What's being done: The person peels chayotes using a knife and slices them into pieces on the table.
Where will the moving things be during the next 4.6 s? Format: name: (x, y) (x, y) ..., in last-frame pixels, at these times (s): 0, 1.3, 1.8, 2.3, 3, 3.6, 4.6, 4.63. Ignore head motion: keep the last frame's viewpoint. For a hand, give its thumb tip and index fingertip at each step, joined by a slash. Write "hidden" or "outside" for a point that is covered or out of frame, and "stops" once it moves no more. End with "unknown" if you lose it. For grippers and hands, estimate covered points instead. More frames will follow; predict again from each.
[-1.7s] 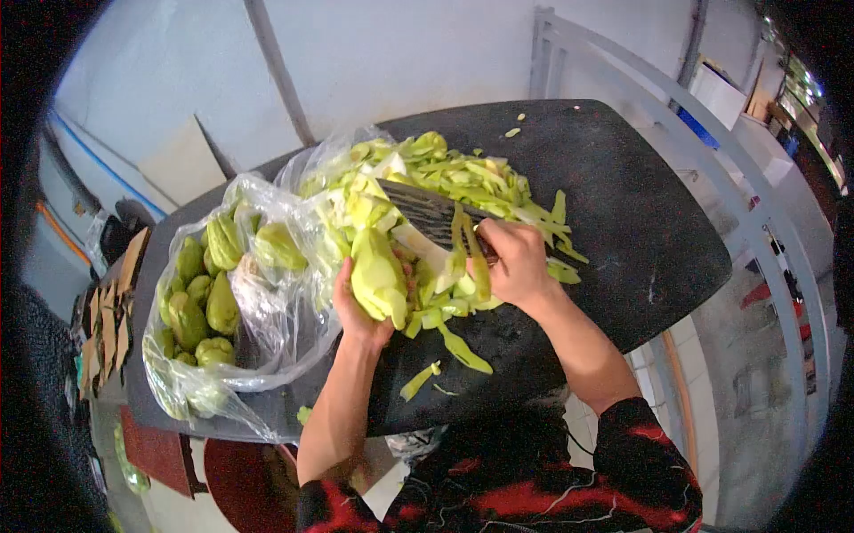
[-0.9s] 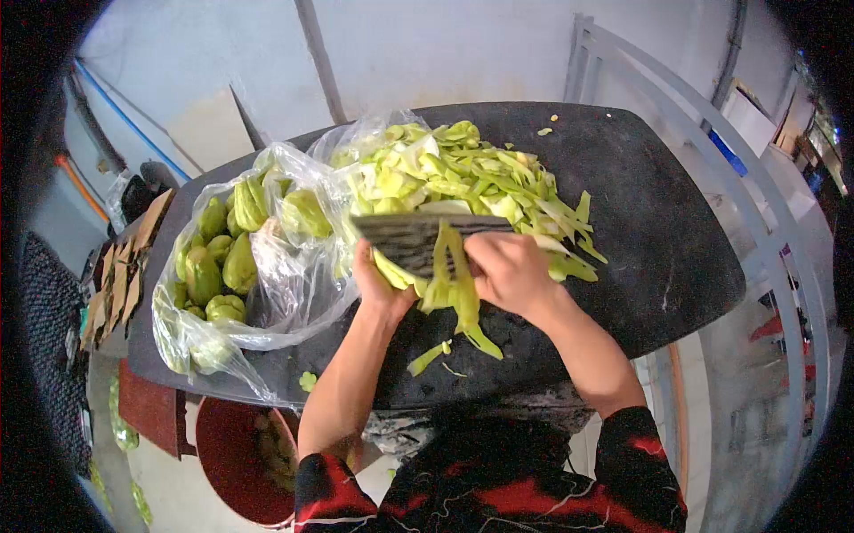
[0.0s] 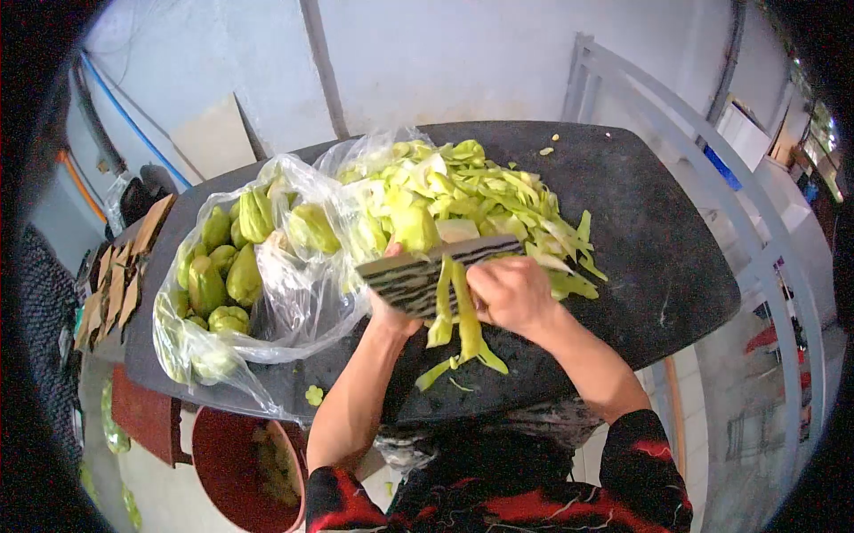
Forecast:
striped cleaver with wooden handle: (435, 276) (464, 232) (422, 290) (464, 231) (460, 240) (454, 255) (423, 296) (426, 284)
peeled chayote: (412, 229) (400, 259) (394, 256) (382, 257) (395, 262) (407, 271) (397, 253) (395, 250)
left hand: (389, 246)/(410, 229) (365, 232)/(398, 218) (359, 239)/(403, 230) (348, 240)/(382, 221) (364, 240)/(400, 221) (373, 248)/(407, 229) (361, 242)/(402, 225) (361, 242)/(400, 225)
right hand: (469, 292)/(482, 282) (496, 261)/(508, 252) (456, 305)/(471, 304) (486, 261)/(498, 255) (484, 269)/(498, 260) (481, 280)/(494, 274) (460, 309)/(474, 309) (462, 301)/(477, 299)

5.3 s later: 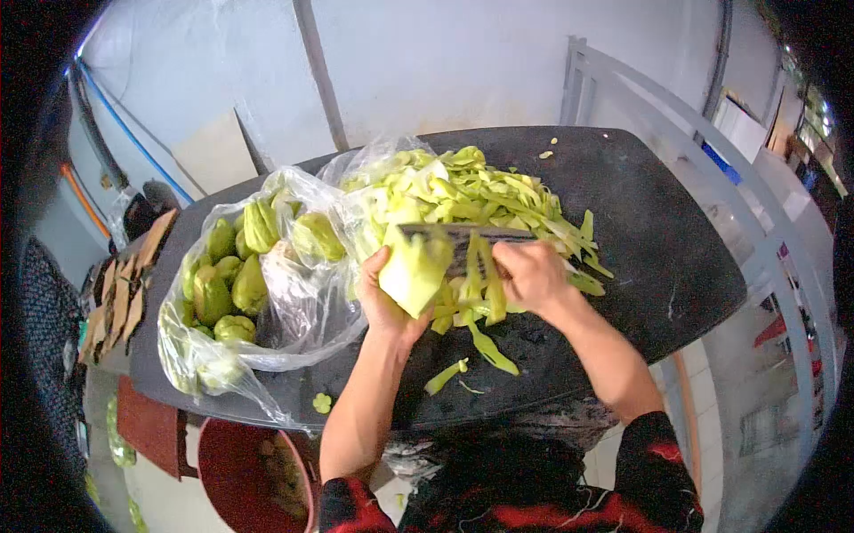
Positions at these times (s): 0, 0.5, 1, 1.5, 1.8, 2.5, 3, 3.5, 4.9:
striped cleaver with wooden handle: (464, 248) (466, 242) (462, 248) (458, 256) (431, 299) (483, 228) (486, 217) (502, 209) (530, 217)
left hand: (378, 246)/(411, 228) (367, 243)/(400, 225) (372, 247)/(406, 225) (362, 243)/(399, 224) (366, 243)/(410, 226) (387, 249)/(427, 231) (384, 249)/(426, 229) (406, 253)/(385, 219) (471, 249)/(489, 199)
right hand: (492, 269)/(503, 261) (486, 269)/(504, 263) (493, 273)/(501, 264) (487, 273)/(503, 274) (471, 311)/(484, 307) (510, 254)/(518, 246) (516, 244)/(523, 234) (518, 242)/(527, 235) (529, 247)/(533, 233)

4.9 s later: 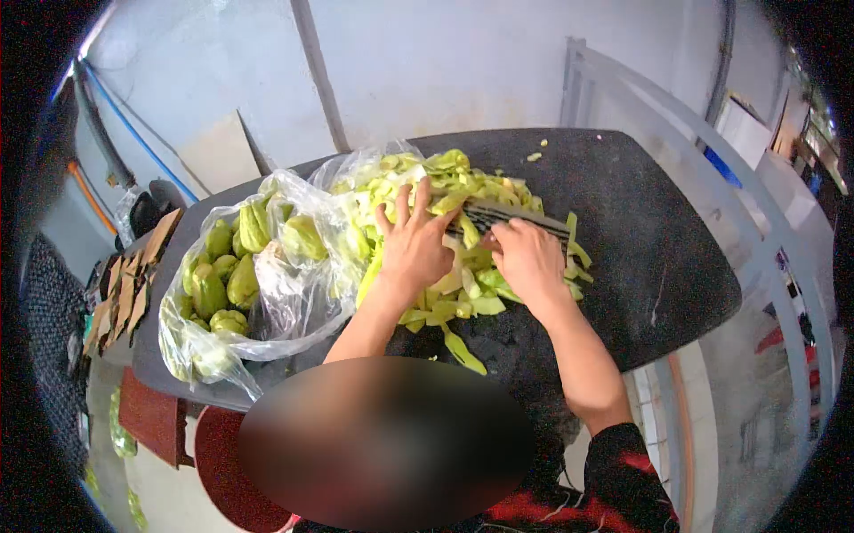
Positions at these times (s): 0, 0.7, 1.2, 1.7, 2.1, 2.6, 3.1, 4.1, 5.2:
striped cleaver with wooden handle: (499, 220) (494, 220) (483, 214) (480, 205) (445, 203) (409, 251) (399, 250) (423, 221) (431, 215)
peeled chayote: (372, 280) (372, 280) (372, 280) (375, 279) (351, 252) (368, 240) (342, 256) (354, 261) (358, 272)
left hand: (441, 251)/(458, 203) (441, 251)/(461, 201) (399, 225)/(410, 185) (402, 294)/(383, 233) (341, 222)/(366, 219) (358, 210)/(383, 208) (345, 213)/(362, 212) (357, 222)/(367, 227) (391, 264)/(394, 227)
right hand: (498, 250)/(502, 236) (506, 249)/(509, 236) (510, 247)/(515, 238) (490, 228)/(509, 231) (463, 242)/(476, 242) (420, 290)/(437, 283) (410, 293)/(424, 281) (427, 277)/(442, 282) (443, 269)/(464, 294)

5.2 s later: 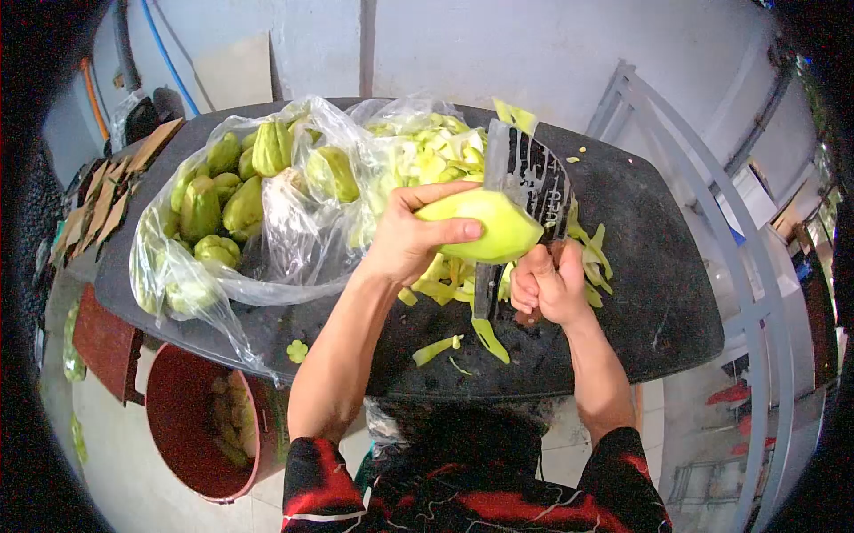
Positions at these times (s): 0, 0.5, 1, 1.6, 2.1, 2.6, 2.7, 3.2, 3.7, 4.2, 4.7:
striped cleaver with wooden handle: (528, 187) (534, 179) (530, 182) (515, 181) (485, 183) (490, 253) (495, 254) (475, 238) (498, 236) (502, 173) (531, 182)
peeled chayote: (483, 225) (490, 218) (492, 221) (493, 224) (491, 218) (502, 212) (500, 207) (485, 218) (439, 196) (406, 188) (455, 210)
peeled chayote half: hidden hidden hidden hidden hidden hidden hidden hidden (493, 207) (485, 170) (451, 281)
right hand: (533, 246)/(535, 277) (534, 243)/(525, 268) (532, 250)/(517, 263) (519, 257)/(519, 272) (509, 263)/(502, 272) (512, 260)/(511, 281) (517, 257)/(518, 279) (497, 266)/(503, 290) (506, 212)/(509, 244) (491, 166)/(494, 179) (520, 187)/(519, 206)

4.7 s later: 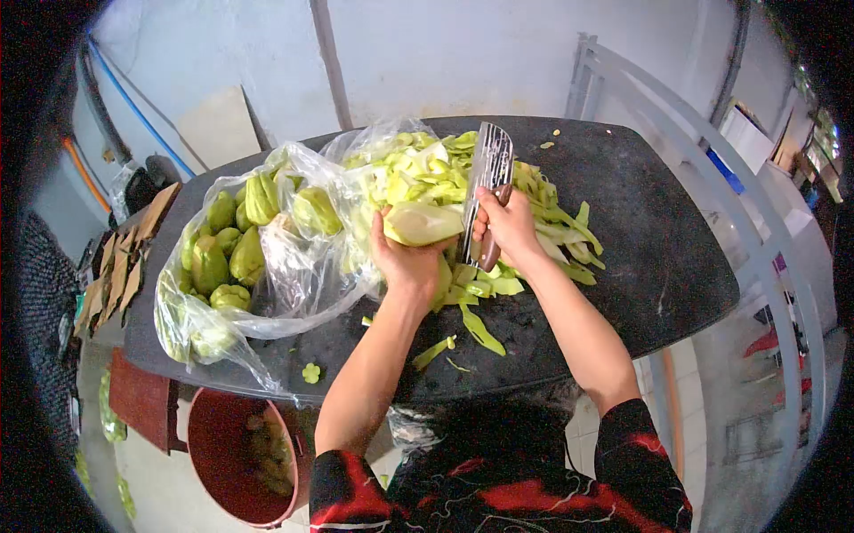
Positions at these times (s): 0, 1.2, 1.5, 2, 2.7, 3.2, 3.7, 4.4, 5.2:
striped cleaver with wooden handle: (488, 180) (465, 221) (465, 224) (467, 229) (464, 218) (461, 218) (460, 218) (452, 213) (451, 209)
peeled chayote: (422, 223) (394, 210) (392, 211) (393, 213) (403, 216) (412, 218) (416, 221) (407, 218) (398, 220)
left hand: (371, 214)/(401, 198) (363, 188)/(390, 177) (358, 189)/(387, 179) (356, 195)/(384, 183) (367, 196)/(396, 185) (377, 199)/(403, 188) (382, 194)/(411, 189) (372, 200)/(402, 187) (351, 202)/(386, 180)
right hand: (480, 187)/(482, 205) (481, 226)/(488, 236) (481, 231)/(487, 237) (484, 233)/(488, 238) (478, 229)/(486, 243) (474, 230)/(480, 239) (472, 229)/(482, 240) (463, 226)/(468, 237) (467, 225)/(473, 237)

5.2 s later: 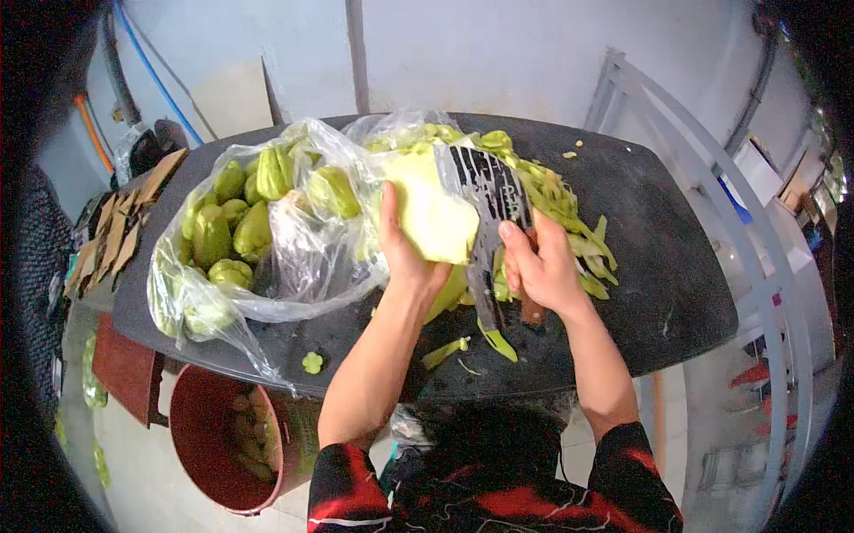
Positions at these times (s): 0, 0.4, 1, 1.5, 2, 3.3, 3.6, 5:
striped cleaver with wooden handle: (490, 207) (490, 185) (487, 307) (454, 264) (442, 263) (437, 218) (466, 194) (548, 188)
peeled chayote: (431, 211) (405, 203) (431, 228) (406, 180) (420, 201) (425, 193) (426, 197) (229, 418)
left hand: (384, 186)/(422, 167) (345, 189)/(389, 161) (350, 250)/(403, 184) (330, 200)/(382, 143) (347, 210)/(403, 164) (386, 186)/(408, 156) (399, 174)/(419, 156) (205, 398)/(213, 388)
right hand: (505, 225)/(508, 238) (503, 203)/(505, 213) (528, 334)/(532, 328) (500, 293)/(503, 281) (483, 294)/(488, 283) (467, 262)/(473, 254) (493, 225)/(501, 217) (565, 201)/(564, 203)

